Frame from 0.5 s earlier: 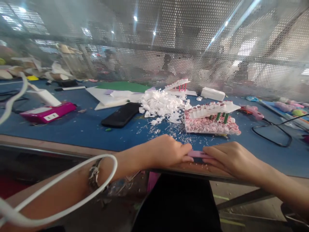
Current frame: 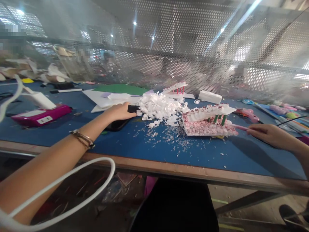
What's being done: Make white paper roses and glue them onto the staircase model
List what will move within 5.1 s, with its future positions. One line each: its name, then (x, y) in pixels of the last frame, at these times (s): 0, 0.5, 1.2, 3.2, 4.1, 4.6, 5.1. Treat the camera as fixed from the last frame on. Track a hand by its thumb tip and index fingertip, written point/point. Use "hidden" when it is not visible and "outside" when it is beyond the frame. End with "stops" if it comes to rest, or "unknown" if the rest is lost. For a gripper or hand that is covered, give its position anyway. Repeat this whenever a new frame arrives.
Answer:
pink pen-shaped craft tool: (245, 129) (246, 139) stops
staircase model with pink roses and green pillars: (209, 122) (209, 122) (202, 121) hidden hidden (210, 122) (206, 89)
left hand: (138, 114)/(131, 104) (143, 114)/(137, 100) (146, 117)/(144, 113) (111, 116)/(112, 107) (113, 128)/(109, 114) (122, 98)/(123, 101) (158, 86)/(156, 92)
right hand: (247, 132)/(246, 135) (239, 130)/(240, 126) (212, 120)/(211, 116) unknown

